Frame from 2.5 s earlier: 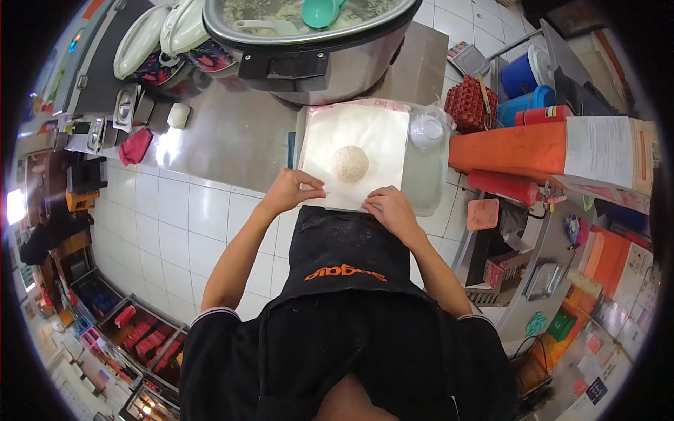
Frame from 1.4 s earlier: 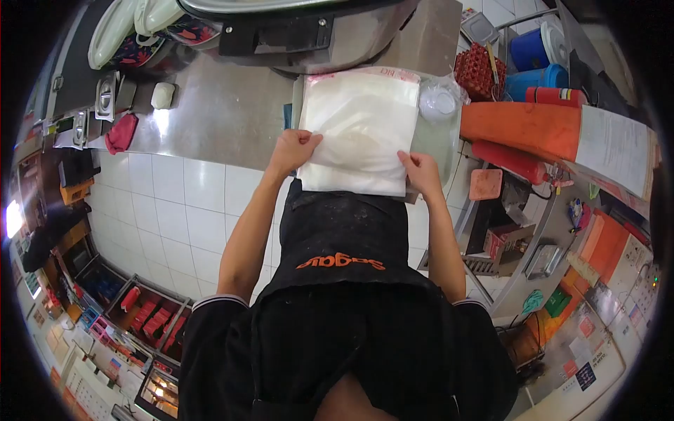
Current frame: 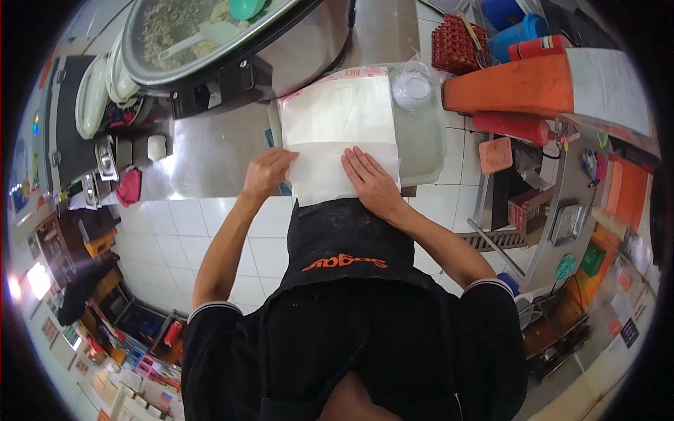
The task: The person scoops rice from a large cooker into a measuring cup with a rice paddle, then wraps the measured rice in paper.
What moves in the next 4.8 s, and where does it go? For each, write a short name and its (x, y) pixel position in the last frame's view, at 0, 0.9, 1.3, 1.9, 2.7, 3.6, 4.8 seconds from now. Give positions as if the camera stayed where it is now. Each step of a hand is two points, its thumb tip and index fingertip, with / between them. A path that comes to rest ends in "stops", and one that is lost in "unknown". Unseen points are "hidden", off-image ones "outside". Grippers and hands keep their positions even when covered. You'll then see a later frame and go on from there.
teal measuring cup with handle: (246, 6) (246, 6) (246, 6) (246, 6) (246, 6) (246, 6) outside
rice portion in white wrapping paper: (339, 163) (336, 156) (340, 160) (338, 168) (333, 158) (182, 149) hidden
left hand: (290, 170)/(298, 152) (318, 154)/(312, 142) (321, 165)/(314, 163) (321, 168)/(322, 153) (324, 151)/(325, 143) (198, 146)/(174, 147) (180, 40)/(190, 36)
right hand: (357, 179)/(349, 156) (360, 144)/(368, 137) (364, 166)/(360, 157) (354, 160)/(344, 151) (350, 166)/(346, 154) (313, 144)/(321, 132) outside

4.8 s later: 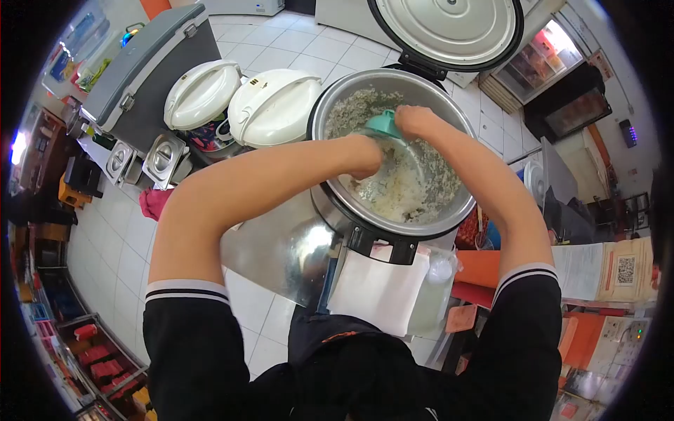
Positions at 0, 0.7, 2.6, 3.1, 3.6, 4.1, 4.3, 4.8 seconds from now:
teal measuring cup with handle: (383, 124) (369, 201) (426, 119) (437, 120) (434, 298) (407, 293) (377, 288) (410, 168)
white rice paddle: hidden (296, 208) (428, 106) (408, 116) (378, 176) stops
left hand: (352, 165)/(356, 165) (318, 232)/(322, 219) (432, 133)/(424, 129) (382, 135)/(378, 131) (380, 312)/(386, 296) (369, 320)/(360, 279) (368, 321)/(357, 280) (349, 323)/(350, 319)
right hand: (407, 131)/(404, 122) (394, 197)/(400, 196) (426, 164)/(427, 160) (456, 161)/(458, 172) (441, 315)/(426, 317) (419, 317)/(436, 303) (394, 312)/(401, 295) (456, 250)/(476, 216)

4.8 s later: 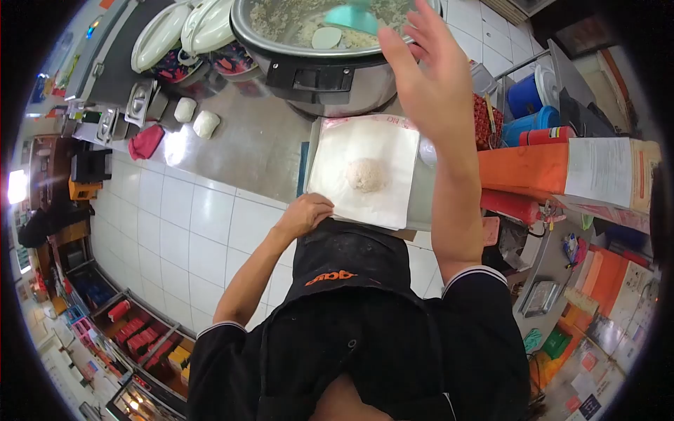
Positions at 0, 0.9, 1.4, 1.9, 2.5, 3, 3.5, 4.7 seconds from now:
teal measuring cup with handle: (352, 18) (350, 35) stops
left hand: (329, 214)/(330, 209) (336, 219)/(336, 207) (340, 205)/(338, 201) (336, 197)/(336, 193) (323, 187)/(325, 191) (337, 185)/(335, 178) (360, 214)/(373, 197) (337, 193)/(336, 183)
right hand: (385, 44)/(411, 14) (376, 225)/(377, 215) (383, 215)/(384, 213) (389, 214)/(393, 209) (396, 197)/(393, 195) (389, 165)/(397, 160) (370, 165)/(367, 154) (385, 196)/(386, 191)

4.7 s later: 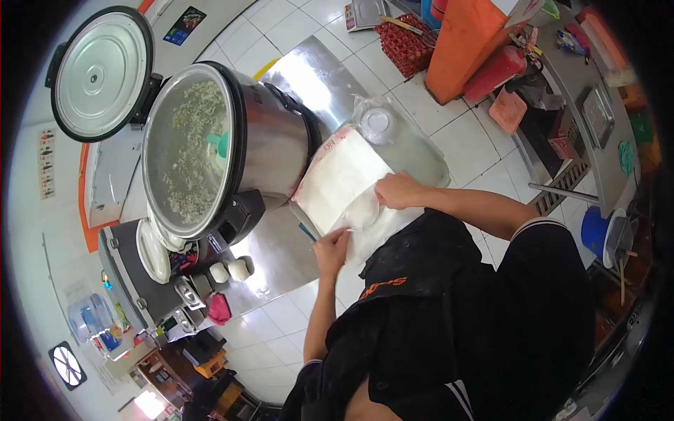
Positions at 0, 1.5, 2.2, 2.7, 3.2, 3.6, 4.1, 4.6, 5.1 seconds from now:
teal measuring cup with handle: (221, 144) (221, 144) (221, 144) (221, 144) (221, 144) (232, 144) outside (433, 62) (195, 136)
white rice paddle: (216, 163) (216, 163) (216, 163) (216, 163) (216, 163) (216, 163) (244, 177) (196, 156) (183, 265)
rice portion in white wrapping paper: (361, 212) (367, 233) (363, 243) (278, 263) (256, 275) stops
left hand: (350, 236)/(344, 228) (350, 238)/(347, 239) (363, 254)/(351, 244) (284, 263)/(261, 267) (252, 274)/(242, 282) (161, 286)/(155, 289) (239, 165)/(234, 175) (190, 175)/(192, 174) (197, 290)/(207, 284)
right hand: (384, 201)/(382, 196) (373, 239)/(360, 232) (365, 249)/(352, 230) (314, 248)/(309, 236) (178, 165)/(180, 159) (222, 146)/(225, 151) (476, 10)/outside (433, 78)/(412, 77) (203, 121)/(198, 119)

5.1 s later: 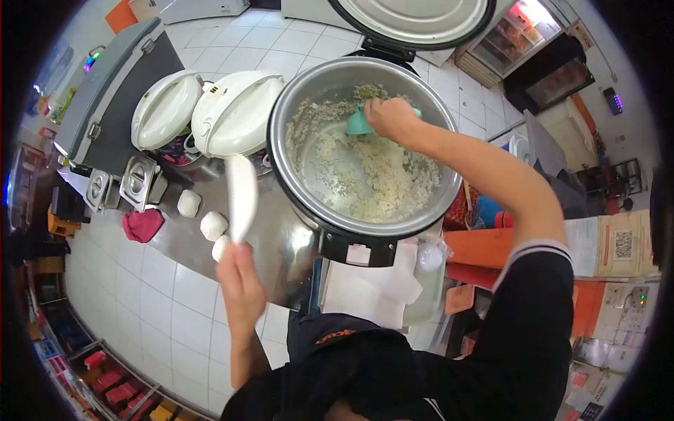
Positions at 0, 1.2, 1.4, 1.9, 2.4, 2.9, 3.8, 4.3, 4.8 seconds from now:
teal measuring cup with handle: (361, 122) (422, 106) (428, 94) (434, 103) (415, 119) (433, 128) (464, 297) (411, 276) (404, 277)
white rice paddle: (241, 202) (396, 100) (421, 96) (386, 122) (407, 90) (357, 107) (340, 151) stops
left hand: (235, 247)/(247, 251) (393, 132)/(390, 120) (423, 135)/(420, 123) (390, 141)/(386, 141) (407, 105)/(396, 104) (367, 126)/(353, 119) (381, 287)/(397, 273) (351, 328)/(357, 313) (360, 328)/(359, 311)
right hand: (381, 126)/(379, 118) (422, 130)/(421, 125) (436, 126)/(431, 123) (441, 134)/(439, 135) (432, 160)/(432, 157) (454, 186)/(450, 181) (468, 327)/(461, 313) (427, 297)/(416, 301) (418, 305)/(425, 288)

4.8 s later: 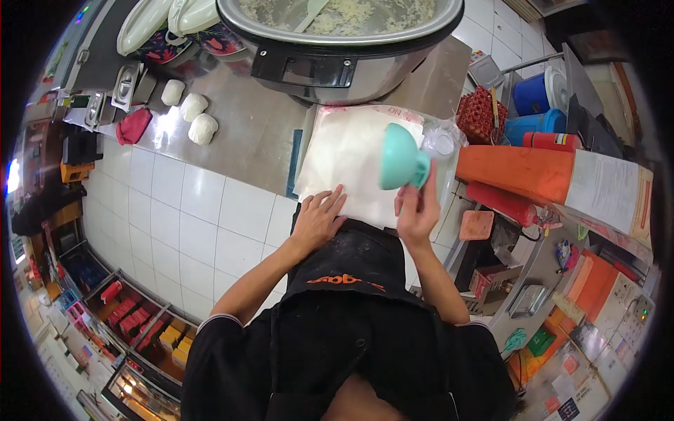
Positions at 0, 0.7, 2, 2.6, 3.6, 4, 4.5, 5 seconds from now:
teal measuring cup with handle: (402, 159) (409, 1) (315, 25) stops
rice portion in white wrapping paper: (356, 168) (356, 168) (360, 172) (361, 175) (360, 177) (354, 177) (356, 182) (362, 183)
left hand: (343, 218)/(343, 196) (301, 189)/(290, 178) (312, 198)/(320, 195) (315, 173)/(316, 176) (351, 216)/(364, 204) (350, 208)/(364, 192) (349, 224)/(356, 215) (330, 192)/(336, 184)
right hand: (410, 183)/(421, 159) (432, 46)/(473, 15) (387, 221)/(387, 213) (397, 191)/(393, 199) (376, 139)/(381, 126) (379, 169)/(371, 159) (365, 206)/(360, 185) (384, 203)/(384, 192)

